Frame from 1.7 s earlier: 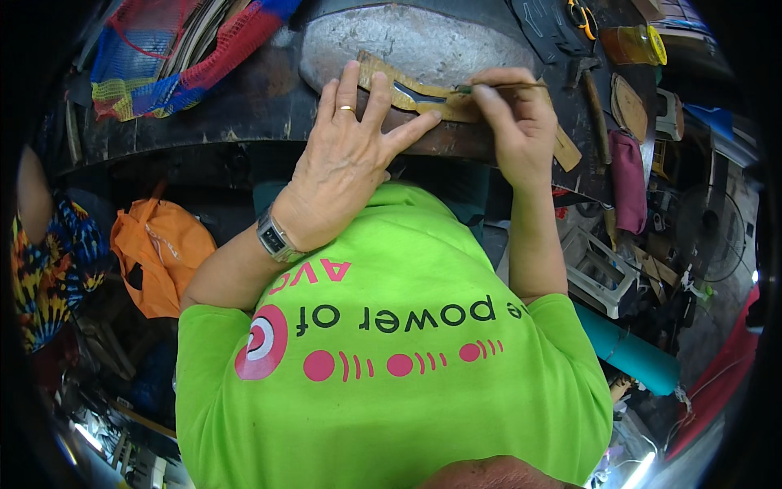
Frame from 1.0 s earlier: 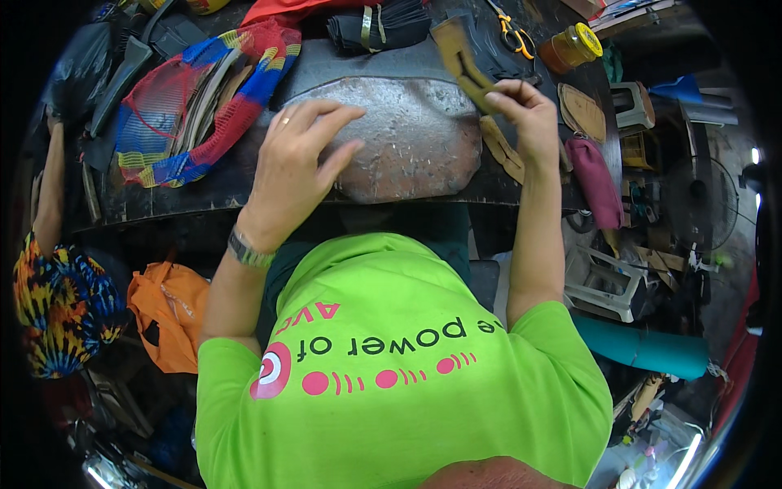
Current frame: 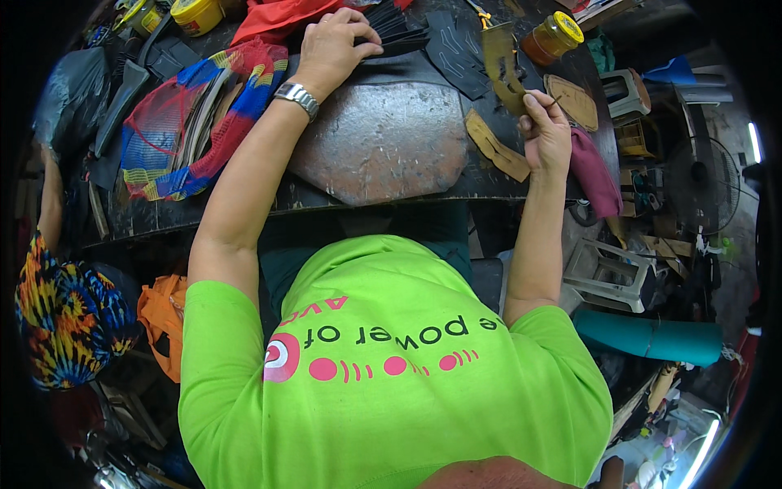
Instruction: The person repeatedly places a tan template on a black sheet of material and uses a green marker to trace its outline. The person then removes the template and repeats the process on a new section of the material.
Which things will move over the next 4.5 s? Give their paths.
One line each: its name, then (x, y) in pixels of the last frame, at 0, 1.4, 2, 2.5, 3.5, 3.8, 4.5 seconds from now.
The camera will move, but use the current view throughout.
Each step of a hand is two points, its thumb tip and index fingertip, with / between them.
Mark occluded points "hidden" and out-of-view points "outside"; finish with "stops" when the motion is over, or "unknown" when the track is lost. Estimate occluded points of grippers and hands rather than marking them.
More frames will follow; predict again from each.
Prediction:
tan slotted template: (503, 67) (418, 79) (350, 87) (369, 149) (359, 166) (359, 166) (367, 166)
green marker pen: hidden (449, 96) (390, 97) (395, 111) (404, 138) (403, 138) hidden
black material strip: hidden (386, 155) (382, 181) (366, 172) stops
tied bundle of black strips: (381, 33) (355, 49) hidden hidden hidden hidden hidden
left hand: (375, 40)/(374, 27) (363, 140)/(367, 130) (361, 178)/(360, 163) (319, 172)/(307, 141) (315, 171)/(316, 160) (319, 177)/(323, 161) (338, 208)/(337, 169)
right hand: (527, 97)/(529, 90) (440, 98)/(426, 92) (368, 87)/(365, 89) (414, 138)/(408, 132) (397, 153)/(393, 144) (399, 154)/(395, 146) (422, 177)/(416, 145)

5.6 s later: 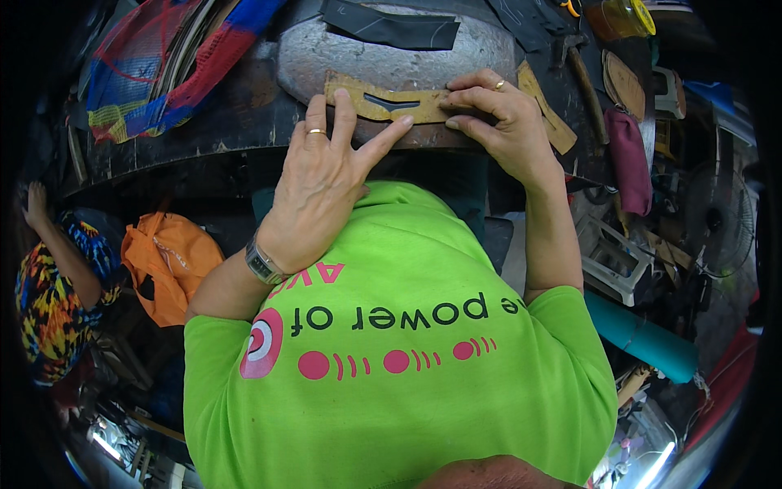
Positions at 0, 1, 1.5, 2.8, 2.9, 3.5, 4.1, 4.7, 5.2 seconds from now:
tan slotted template: (389, 103) (390, 103) (395, 102) (383, 99) (382, 99) (382, 101) (498, 40) (492, 52) (492, 52)
green marker pen: hidden hidden (483, 76) (449, 95) (449, 95) (447, 96) hidden hidden hidden
black material strip: (391, 104) (390, 104) (392, 105) (391, 106) (391, 107) (391, 107) (400, 91) (387, 95) outside
left hand: (357, 172)/(409, 116) (350, 171)/(407, 117) (348, 166)/(405, 118) (355, 190)/(389, 124) (355, 191)/(389, 125) (356, 189)/(391, 119) (348, 101)/(340, 62) (350, 104)/(350, 84) (332, 52)/(338, 28)
right hand: (455, 122)/(446, 98) (451, 121)/(447, 85) (464, 112)/(460, 71) (448, 121)/(447, 86) (449, 122)/(447, 85) (449, 122)/(447, 88) (530, 76)/(535, 66) (433, 95)/(422, 67) (527, 12)/(529, 4)

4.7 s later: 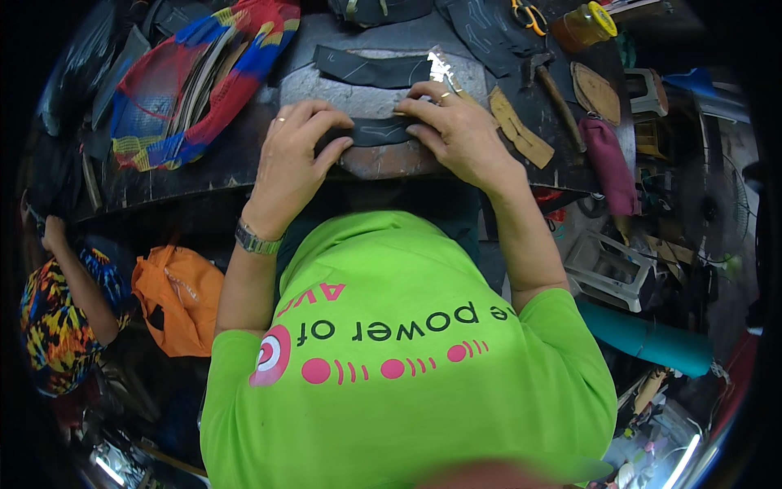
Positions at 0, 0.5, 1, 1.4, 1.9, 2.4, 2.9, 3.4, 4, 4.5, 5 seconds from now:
tan slotted template: (445, 76) (445, 76) (449, 86) (460, 87) (458, 86) (453, 88) (458, 90) (472, 84) (382, 137) (375, 140) (377, 142)
green marker pen: hidden hidden (478, 98) (484, 95) hidden hidden hidden hidden (432, 121) (425, 121) (424, 120)
black material strip: (373, 131) (486, 21) (486, 33) (486, 33) hidden hidden hidden hidden hidden hidden hidden
black material strip: (373, 71) (373, 71) (380, 71) (382, 71) (395, 127) (384, 89) (411, 141) (394, 142) (384, 146) (393, 140) (394, 140)
black material strip: hidden hidden hidden hidden (402, 109) (381, 75) (353, 79) stops
left hand: (343, 142)/(342, 124) (324, 95)/(328, 74) (346, 80)/(351, 61) (348, 82)/(354, 54) (366, 126)/(374, 113) (351, 100)/(354, 85) (378, 141)/(382, 126) (334, 147)/(333, 126) (339, 150)/(340, 133) (341, 138)/(343, 126) (342, 141)/(346, 125)
right hand: (415, 128)/(403, 104) (494, 39)/(496, 31) (468, 124)/(478, 97) (468, 128)/(479, 100) (469, 125)/(480, 100) (472, 121)/(478, 95) (479, 112)/(480, 94) (503, 102)/(499, 87) (431, 137)/(426, 124) (425, 137)/(423, 124) (422, 136)/(421, 123)

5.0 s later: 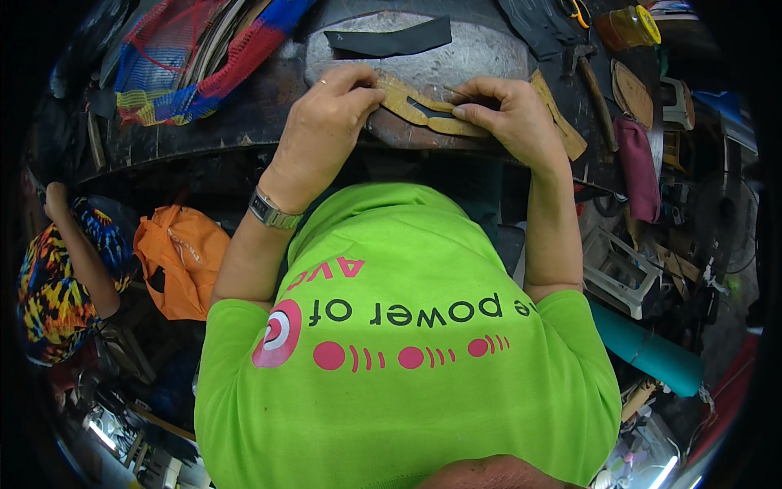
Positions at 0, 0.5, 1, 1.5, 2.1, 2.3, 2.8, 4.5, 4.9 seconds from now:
green marker pen: (461, 93) (461, 92) (466, 87) (479, 88) (478, 90) (477, 91) (484, 95) (484, 105) (477, 103)
left hand: (372, 105)/(378, 89) (387, 141)/(394, 106) (387, 143)/(395, 106) (387, 161)/(409, 107) (385, 174)/(434, 119) (387, 176)/(436, 118) (392, 172)/(442, 122) (399, 177)/(437, 125) (394, 163)/(441, 122)
right hand: (457, 109)/(456, 96) (457, 110)/(458, 98) (462, 109)/(461, 100) (472, 108)/(472, 97) (474, 112)/(473, 99) (474, 111)/(474, 100) (474, 114)/(480, 97) (482, 136)/(483, 101) (484, 136)/(477, 99)

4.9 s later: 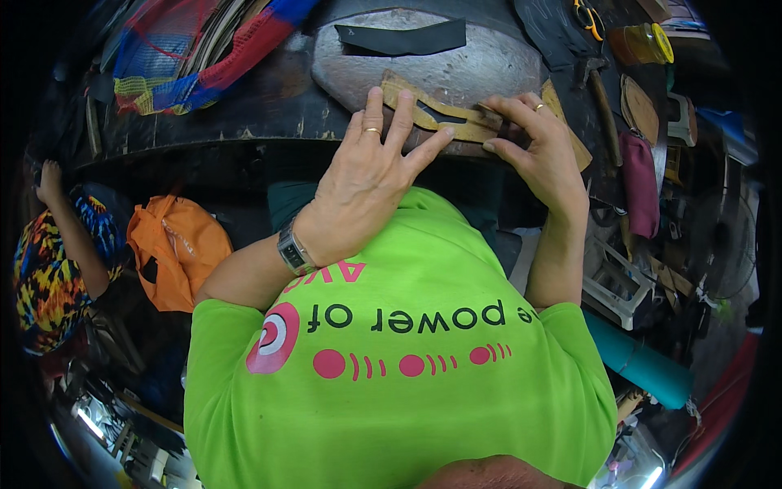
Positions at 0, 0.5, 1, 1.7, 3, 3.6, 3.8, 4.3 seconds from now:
green marker pen: (486, 110) (481, 122) (492, 117) (494, 88) (500, 107) (473, 98) (470, 95) (482, 123)
left hand: (398, 165)/(449, 127) (392, 181)/(452, 128) (394, 179)/(455, 126) (394, 172)/(455, 129) (395, 166)/(459, 133) (396, 164)/(457, 135) (395, 162)/(457, 135) (391, 159)/(458, 133)
right hand: (491, 143)/(486, 106) (493, 144)/(477, 110) (503, 130)/(493, 102) (478, 87)/(460, 74) (481, 110)/(478, 100) (454, 102)/(449, 89) (450, 102)/(447, 89) (465, 127)/(456, 115)

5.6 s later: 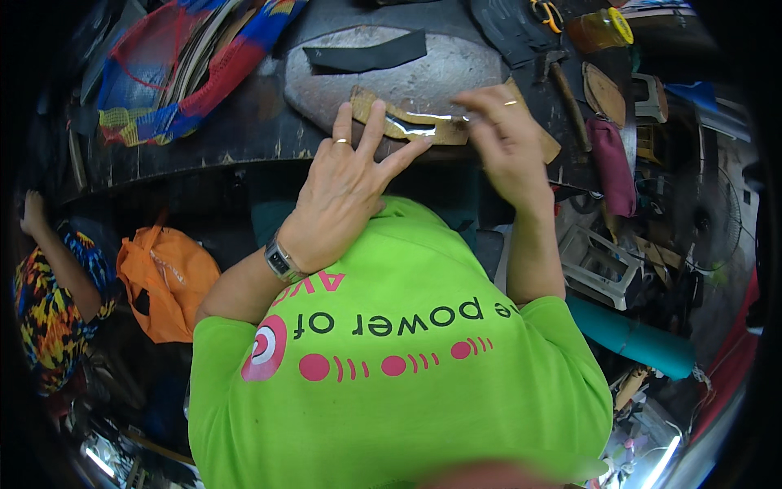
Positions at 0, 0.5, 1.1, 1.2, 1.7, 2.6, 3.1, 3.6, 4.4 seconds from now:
tan slotted template: (409, 122) (451, 69) (537, 18) (550, 24) (403, 110) (383, 106) (395, 98) (389, 105) (389, 106)
green marker pen: (466, 119) (524, 82) (579, 52) (586, 49) hidden hidden hidden hidden hidden
black material strip: (412, 125) (456, 82) (501, 25) stops
black material strip: (365, 56) (365, 56) (372, 53) (376, 55) (395, 110) (381, 109) (383, 113) (390, 107) (390, 108)
left hand: (370, 190)/(427, 135) (345, 106)/(351, 66) (329, 77)/(338, 62) (332, 73)/(340, 59) (332, 107)/(341, 87) (330, 112)/(339, 63) (333, 107)/(337, 91) (337, 104)/(338, 91) (333, 115)/(337, 100)
right hand: (475, 121)/(459, 103) (489, 97)/(491, 85) (552, 32)/(551, 28) (565, 37)/(565, 30) (434, 108)/(428, 96) (421, 104)/(413, 91) (428, 97)/(419, 84) (422, 102)/(410, 90) (420, 100)/(408, 89)

